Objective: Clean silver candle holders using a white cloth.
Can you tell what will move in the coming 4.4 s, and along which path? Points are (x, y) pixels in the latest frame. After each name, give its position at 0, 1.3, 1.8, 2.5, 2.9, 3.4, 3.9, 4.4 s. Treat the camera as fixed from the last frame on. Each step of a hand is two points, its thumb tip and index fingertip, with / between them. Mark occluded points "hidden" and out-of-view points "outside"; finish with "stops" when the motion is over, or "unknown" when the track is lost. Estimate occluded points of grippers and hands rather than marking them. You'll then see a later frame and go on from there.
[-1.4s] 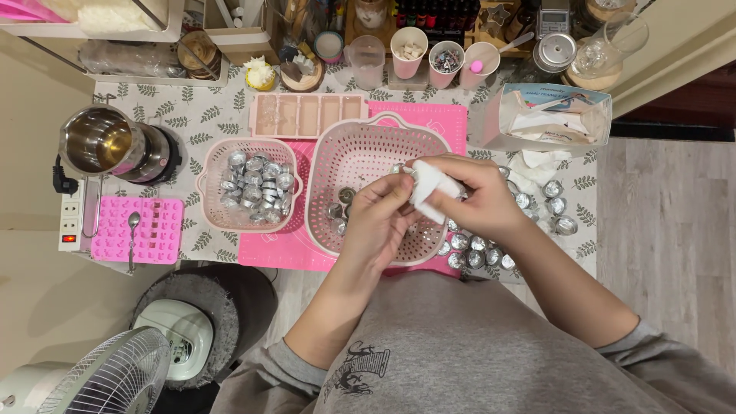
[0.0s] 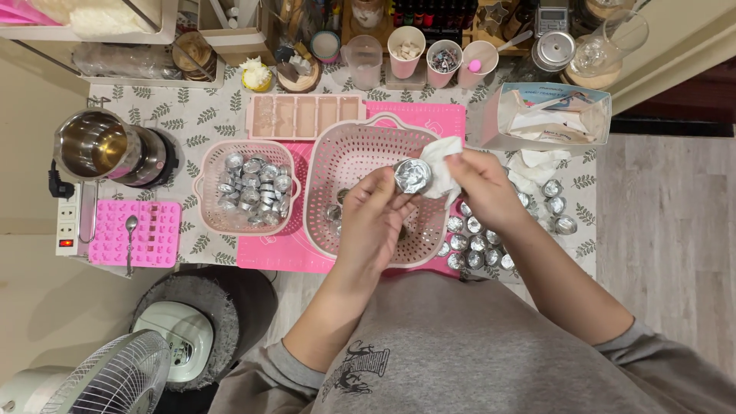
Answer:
white cloth: (443, 164) (456, 194) (461, 232) (456, 203) (451, 217) (448, 219) (441, 240) (437, 228)
silver candle holder: (413, 176) (437, 217) (433, 239) (427, 199) (431, 198) (451, 188) (465, 213) (437, 193)
left hand: (384, 174)/(397, 171) (425, 217)/(423, 217) (419, 233)/(421, 234) (384, 191)/(402, 162) (440, 212)/(432, 173) (410, 196)/(427, 187) (422, 226)/(437, 200) (421, 213)/(430, 198)
right hand: (447, 158)/(425, 162) (476, 191)/(453, 174) (465, 238)/(443, 231) (448, 220)/(438, 207) (433, 228)/(435, 214) (467, 199)/(450, 180) (477, 227)/(461, 206) (457, 211)/(428, 174)

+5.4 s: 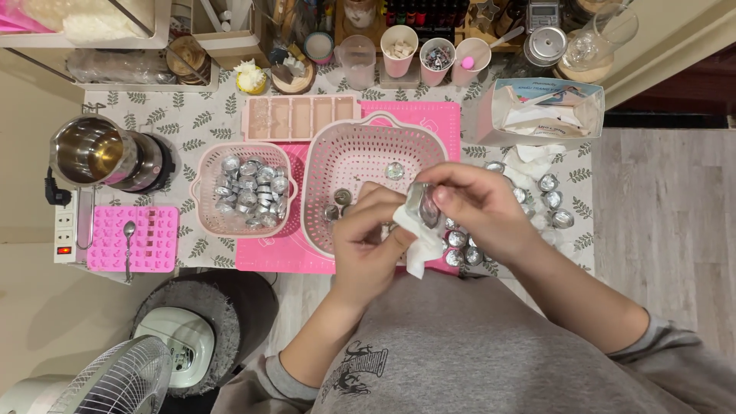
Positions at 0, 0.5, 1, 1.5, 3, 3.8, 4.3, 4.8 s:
white cloth: (419, 239) (426, 225) (419, 237) (406, 229) (413, 224) (414, 230) (420, 224) (383, 185)
silver candle holder: (424, 206) (437, 218) (437, 218) (428, 219) (435, 223) (434, 239) (423, 252) (433, 237)
left hand: (422, 230)/(418, 215) (429, 241)/(425, 225) (418, 238)/(430, 217) (396, 217)/(416, 204) (401, 211)/(421, 207) (414, 212)/(431, 225) (402, 213)/(423, 228) (350, 168)/(367, 196)
right hand: (438, 198)/(422, 186) (459, 199)/(419, 206) (466, 206)/(427, 218) (453, 211)/(464, 238) (466, 219)/(449, 230) (460, 226)/(456, 241) (452, 253)/(444, 247) (453, 254)/(448, 245)

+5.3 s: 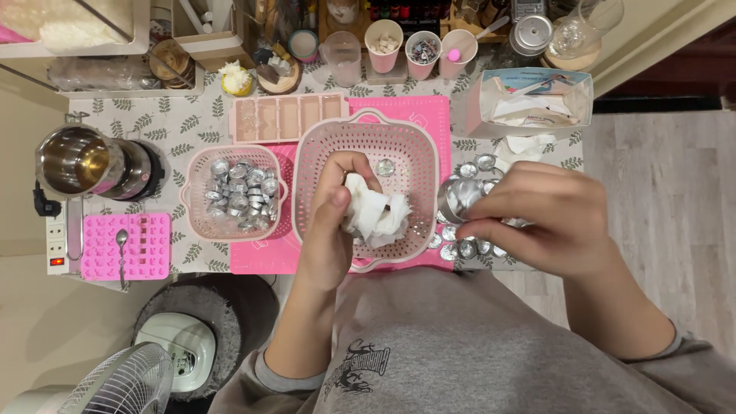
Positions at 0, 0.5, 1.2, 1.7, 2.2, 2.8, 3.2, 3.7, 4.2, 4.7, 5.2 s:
white cloth: (375, 214) (450, 247) (490, 255) (404, 211) (418, 191) (434, 205) (425, 195) (427, 195) (418, 164) (402, 187) (413, 180)
silver candle holder: (458, 200) (506, 231) (531, 215) (518, 193) hidden hidden hidden hidden hidden hidden hidden
left hand: (339, 187)/(368, 176) (480, 263)/(505, 199) (513, 220)/(520, 201) (389, 208)/(388, 179) (411, 194)/(399, 174) (429, 214)/(426, 184) (407, 208)/(402, 171) (401, 196)/(384, 174) (423, 205)/(398, 157) (396, 193)/(396, 177) (385, 202)/(398, 179)
right hand: (463, 235)/(476, 212) (534, 250)/(521, 241) (569, 231)/(559, 224) (518, 202)/(518, 200) (521, 192)/(518, 185) (451, 204)/(442, 214) (467, 189)/(449, 200) (449, 188)/(437, 187) (439, 205)/(439, 201) (400, 244)/(424, 187) (426, 216)/(421, 184)

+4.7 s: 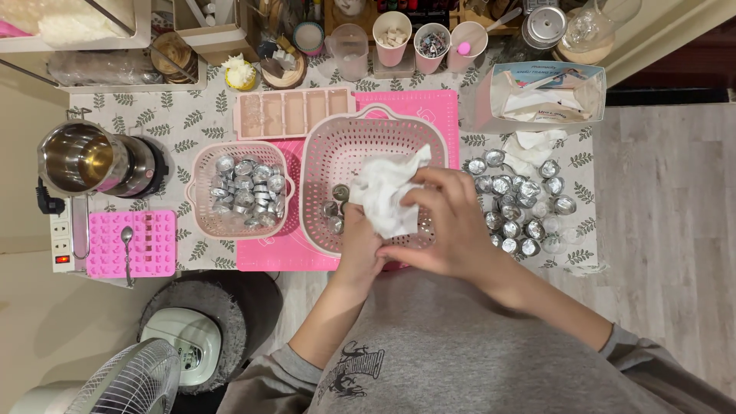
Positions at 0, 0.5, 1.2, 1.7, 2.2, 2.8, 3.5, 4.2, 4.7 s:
white cloth: (388, 192) (398, 186) (412, 194) (438, 210) (428, 198) (427, 189) (429, 178) (429, 184) (441, 164)
silver candle holder: (366, 201) (366, 201) (366, 201) (366, 201) (366, 201) (366, 201) (366, 201) (369, 191) (377, 166)
left hand: (383, 197)/(384, 180) (370, 207)/(383, 184) (391, 206)/(365, 185) (423, 211)/(425, 188) (426, 206)/(423, 175) (421, 204)/(418, 159) (327, 200)/(330, 188) (379, 207)/(375, 185) (390, 185)/(389, 158)
right hand: (384, 251)/(407, 194) (411, 223)/(404, 190) (429, 204)/(419, 203) (437, 221)/(424, 200) (448, 222)/(413, 188) (440, 182)/(420, 193) (430, 177)/(421, 186) (429, 183)/(424, 196) (443, 162)/(431, 171)

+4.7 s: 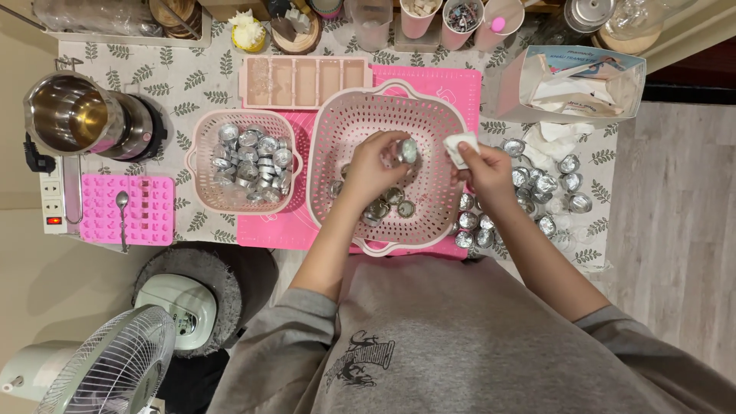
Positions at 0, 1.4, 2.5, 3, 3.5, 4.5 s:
white cloth: (461, 148) (470, 153) (423, 158) (420, 163) (419, 170) (431, 163)
silver candle holder: (406, 151) (407, 137) hidden hidden (424, 161) hidden
left hand: (404, 167)/(406, 137) (402, 132)/(409, 134) (413, 142)/(425, 149) (422, 141)/(444, 124) (413, 147)/(432, 162) (418, 144)/(430, 151)
right hand: (463, 147)/(449, 156) (468, 158)/(459, 160) (420, 177)/(425, 177) (417, 174)/(428, 186) (427, 165)/(422, 173) (440, 158)/(434, 168)

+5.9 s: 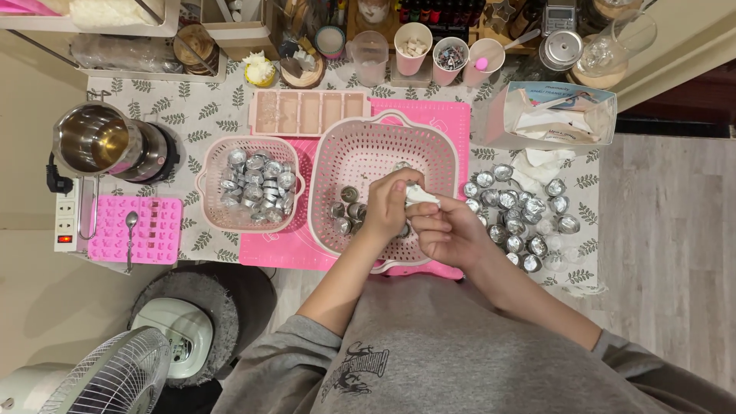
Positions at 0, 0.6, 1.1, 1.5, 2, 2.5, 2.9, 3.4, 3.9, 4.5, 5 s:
white cloth: (421, 197) (427, 177) (411, 185) (400, 201) (410, 204) (418, 197) (425, 197) (436, 172) (408, 172) (409, 170) (421, 169)
silver candle holder: hidden (371, 182) (390, 190) (396, 191) (399, 192) (409, 190) (402, 196) (387, 182) (367, 189) (400, 188) (381, 173)
left hand: (401, 179)/(418, 185) (350, 158)/(381, 176) (378, 166)/(396, 181) (388, 173)/(397, 185) (391, 176)/(403, 185) (401, 164)/(409, 176) (383, 177)/(408, 184) (367, 155)/(398, 173) (359, 175)/(378, 180) (397, 174)/(402, 167) (376, 159)/(393, 163)
right hand: (426, 195)/(423, 201) (432, 185)/(427, 188) (416, 202)/(415, 193) (401, 202)/(406, 215) (410, 197)/(411, 206) (417, 190)/(426, 205) (428, 189)/(425, 203) (438, 190)/(429, 173) (415, 184)/(410, 178) (418, 190)/(415, 181) (420, 181)/(418, 176)

